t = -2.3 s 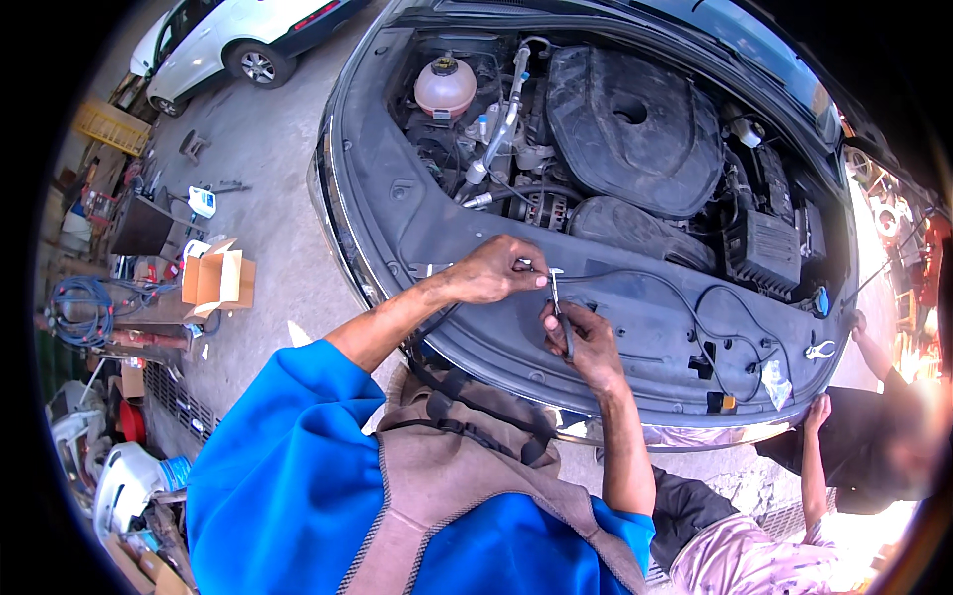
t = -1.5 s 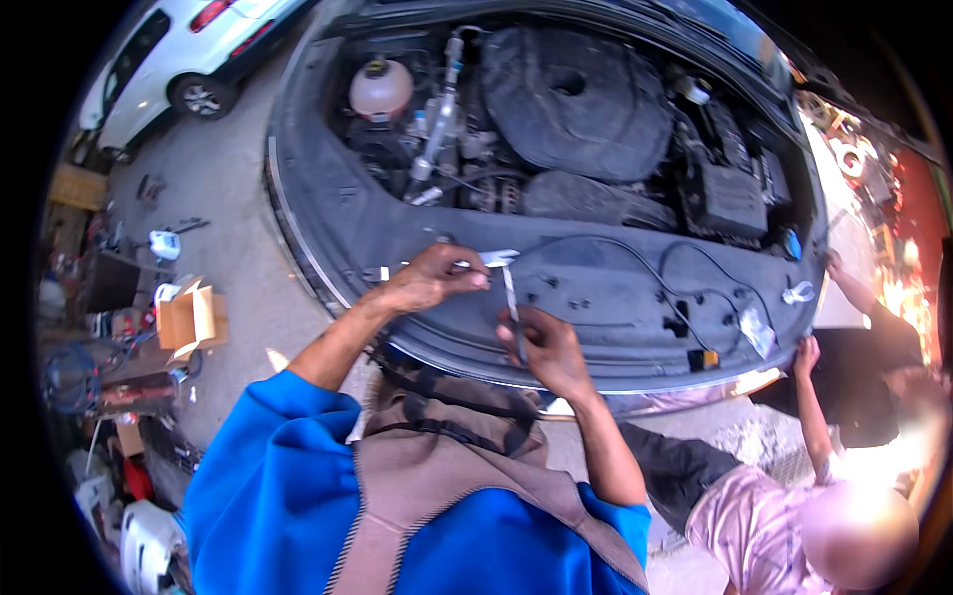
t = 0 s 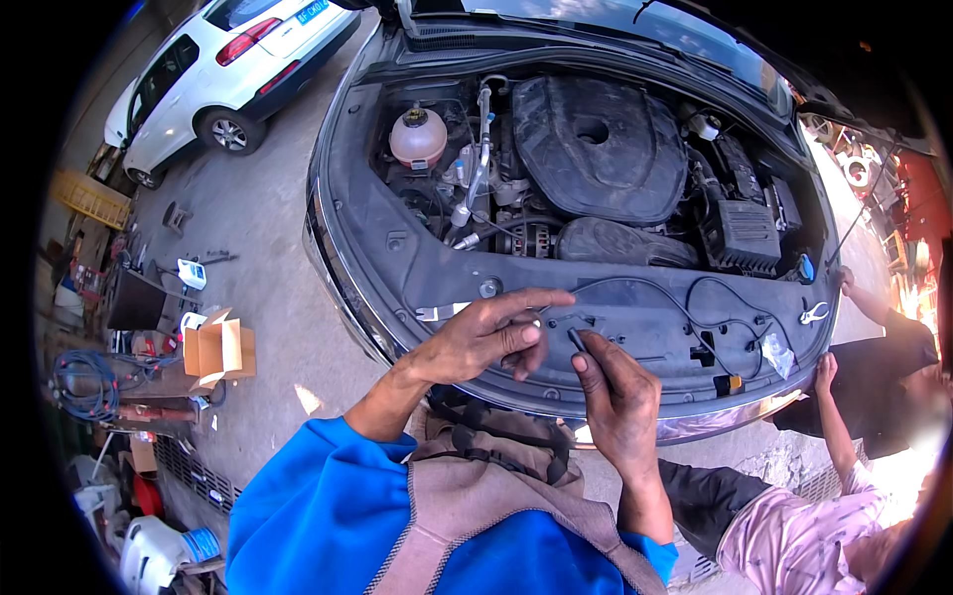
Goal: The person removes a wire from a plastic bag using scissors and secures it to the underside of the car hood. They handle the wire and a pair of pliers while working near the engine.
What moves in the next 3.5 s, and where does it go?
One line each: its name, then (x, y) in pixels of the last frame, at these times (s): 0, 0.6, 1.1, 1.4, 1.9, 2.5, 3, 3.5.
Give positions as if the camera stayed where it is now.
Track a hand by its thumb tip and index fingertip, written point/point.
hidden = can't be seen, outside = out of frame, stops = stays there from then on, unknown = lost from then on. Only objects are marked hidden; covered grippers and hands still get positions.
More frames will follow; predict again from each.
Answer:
black rubber washer hose: (578, 342) (568, 357) (568, 357) (568, 358) (573, 357) (534, 448) (569, 363) (612, 420)
small white hose connector: (536, 323) (552, 346) (560, 348) (560, 347) (564, 349) hidden hidden (531, 439)
left hand: (543, 324)/(567, 313) (544, 339)/(553, 340) (548, 339)/(551, 340) (545, 339)/(550, 339) (551, 343)/(554, 343) (554, 358)/(563, 353) (542, 352)/(558, 350) (526, 431)/(505, 459)
right hand: (577, 360)/(584, 336) (566, 367)/(575, 350) (572, 370)/(579, 349) (569, 367)/(578, 346) (573, 365)/(579, 347) (593, 363)/(577, 383) (567, 370)/(574, 350) (554, 454)/(553, 437)

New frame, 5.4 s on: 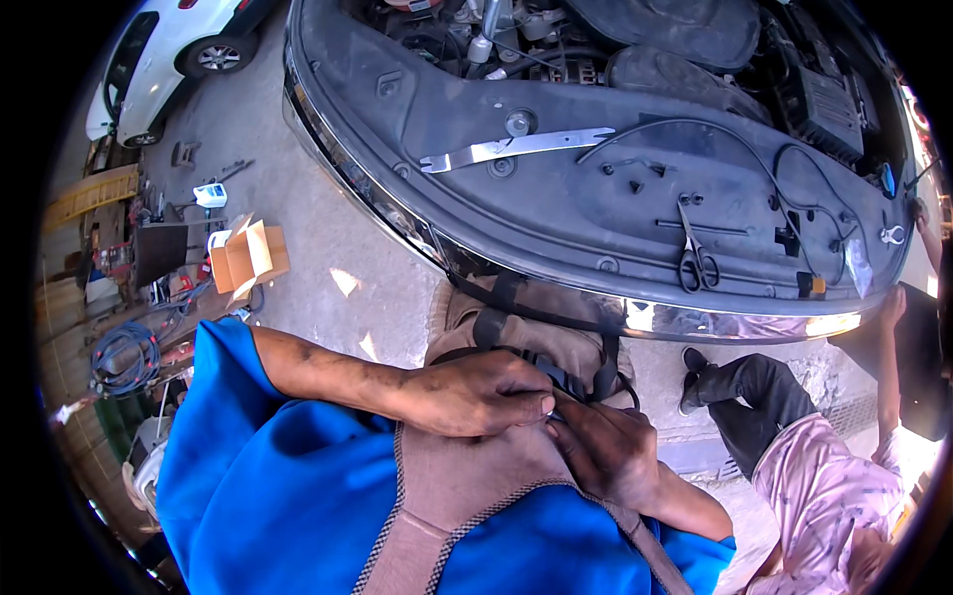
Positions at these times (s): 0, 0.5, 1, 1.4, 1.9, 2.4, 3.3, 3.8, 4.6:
black rubber washer hose: (628, 393) (637, 386) (611, 352) (665, 343) (621, 334) (594, 361) (663, 443) (396, 373) (572, 474)
small white hose connector: hidden hidden (573, 370) (679, 333) (632, 101) (616, 104) (841, 281) (724, 383) (598, 504)
black washer nozzle: hidden hidden (815, 233) (815, 233) (815, 233) (823, 243) (798, 319) (747, 365) (617, 451)
short black hose piece: hidden hidden hidden (861, 243) (861, 243) (851, 234) (914, 248) (884, 150) hidden
left hand: (558, 409)/(534, 428) (557, 390)/(533, 416) (580, 362)/(550, 382) (652, 339)/(640, 345) (602, 87)/(629, 120) (579, 95)/(607, 118) (858, 337)/(855, 309) (759, 300)/(812, 291) (592, 487)/(614, 455)
right hand: (556, 430)/(563, 399) (560, 414)/(566, 391) (573, 388)/(583, 361) (672, 358)/(692, 344) (720, 336)/(727, 304) (824, 239)/(830, 257) (868, 367)/(837, 273) (820, 377)/(740, 324) (692, 460)/(735, 451)

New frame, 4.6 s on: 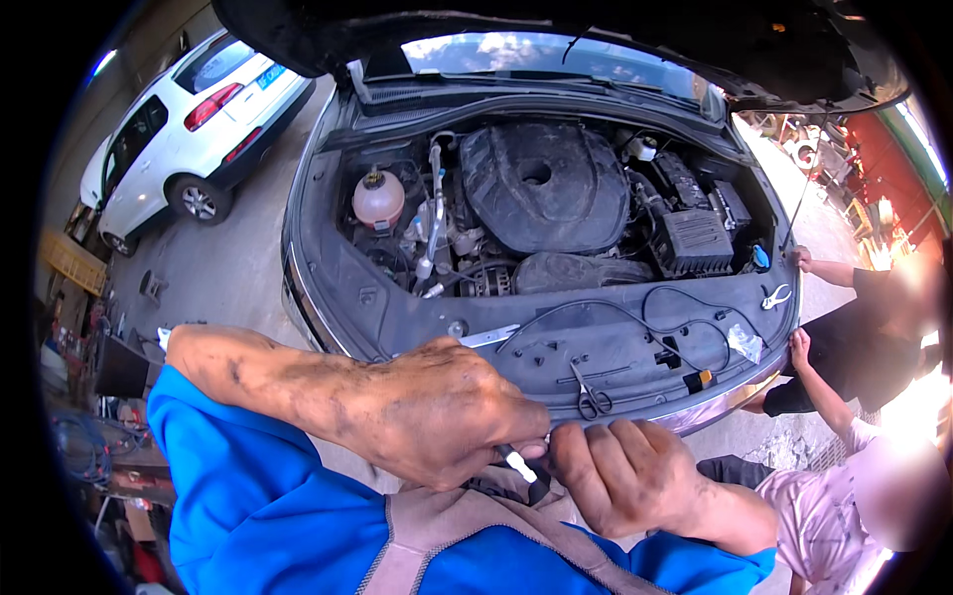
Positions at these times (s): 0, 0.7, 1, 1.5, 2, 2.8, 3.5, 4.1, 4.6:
black rubber washer hose: (503, 451) (405, 445) (433, 438) (452, 406) (438, 428) (468, 421) (259, 369) (231, 217) (355, 82)
small white hose connector: (520, 466) (529, 380) (537, 382) (415, 232) (345, 334) (260, 337) (215, 338) (204, 159) (364, 46)
black washer nozzle: (541, 485) (573, 414) (577, 416) (496, 429) (545, 405) (574, 372) (356, 326) hidden hidden
left hand: (513, 455)/(518, 439) (541, 399)/(531, 400) (542, 399)/(537, 386) (429, 217)/(456, 268) (351, 311)/(384, 335) (362, 360)/(379, 366) (210, 344)/(229, 336) (195, 166)/(214, 164) (359, 51)/(371, 57)
right hand: (564, 449)/(570, 427) (563, 419)/(574, 399) (570, 418)/(581, 402) (495, 431)/(496, 418) (566, 390)/(534, 392) (592, 354)/(564, 357) (326, 304)/(324, 313) (304, 223)/(304, 216) (345, 99)/(349, 105)

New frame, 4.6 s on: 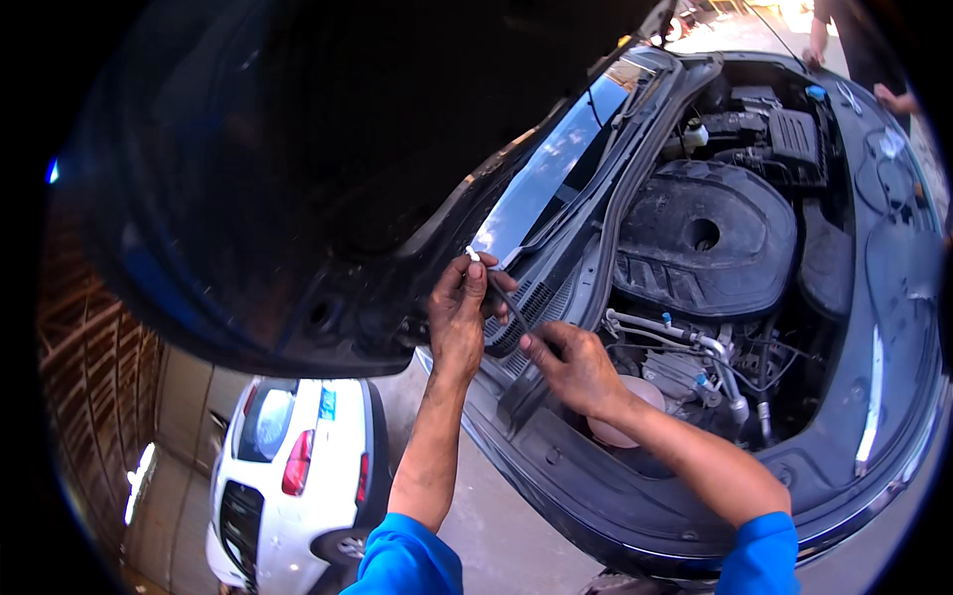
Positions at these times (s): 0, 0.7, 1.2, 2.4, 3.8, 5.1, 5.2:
black rubber washer hose: (514, 309) (538, 160) (525, 154) (526, 156) (527, 150) (540, 146) (523, 150)
small white hose connector: (472, 254) (532, 139) hidden hidden hidden hidden hidden
left hand: (478, 263)/(495, 263) (495, 337)/(497, 325) (518, 240)/(490, 213) (506, 110)/(511, 94) (534, 111)/(538, 99) unknown
right hand: (526, 343)/(531, 347) (540, 192)/(539, 188) (531, 169)/(528, 166) (530, 169)/(527, 164) (524, 157)/(525, 152) (541, 153)/(540, 147) (525, 157)/(523, 150)

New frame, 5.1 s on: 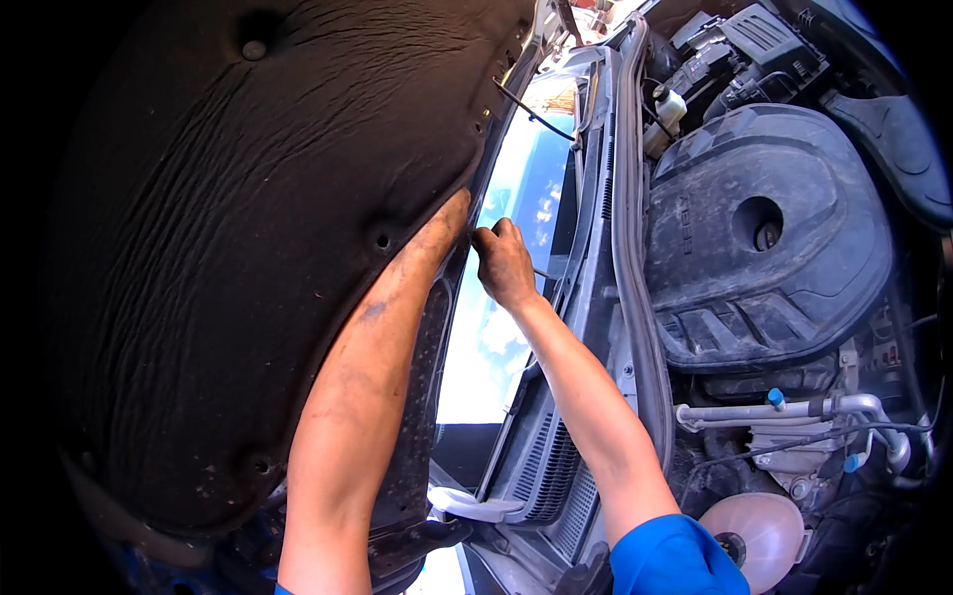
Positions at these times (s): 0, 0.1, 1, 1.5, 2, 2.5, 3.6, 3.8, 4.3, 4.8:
black rubber washer hose: (475, 237) (455, 254) (468, 257) (464, 249) (476, 235) (439, 195) (460, 204) (463, 201) (473, 199) (475, 185)
right hand: (480, 246)/(476, 239) (462, 262)/(456, 254) (474, 268)/(481, 268) (471, 257)/(474, 256) (467, 252)/(467, 248) (462, 259)/(467, 249) (474, 253)/(478, 255) (490, 264)/(482, 255) (495, 255)/(490, 249) (490, 258)/(490, 246)

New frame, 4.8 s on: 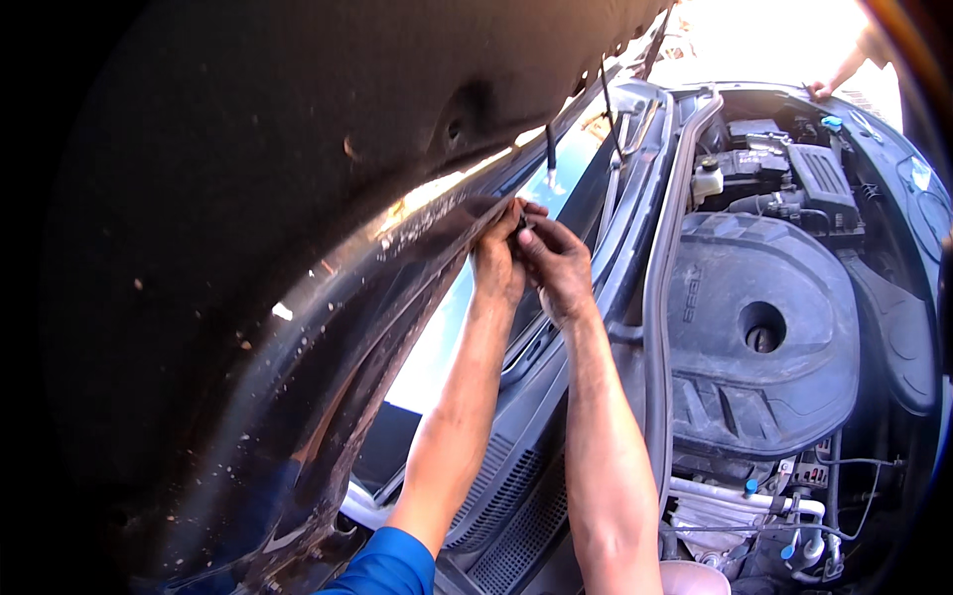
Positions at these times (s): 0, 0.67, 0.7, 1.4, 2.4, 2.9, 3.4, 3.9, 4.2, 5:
black rubber washer hose: (551, 149) (536, 151) (537, 150) (537, 146) (540, 144) (540, 143) (543, 142) (545, 140) (533, 127) (515, 215)
right hand: (521, 232)/(522, 218) (520, 234)/(523, 212) (522, 235)/(522, 213) (520, 224)/(516, 216) (523, 217)/(522, 221) (530, 213)/(532, 199) (531, 206)/(519, 214) (525, 215)/(537, 209) (522, 208)/(528, 208) (538, 212)/(519, 222)

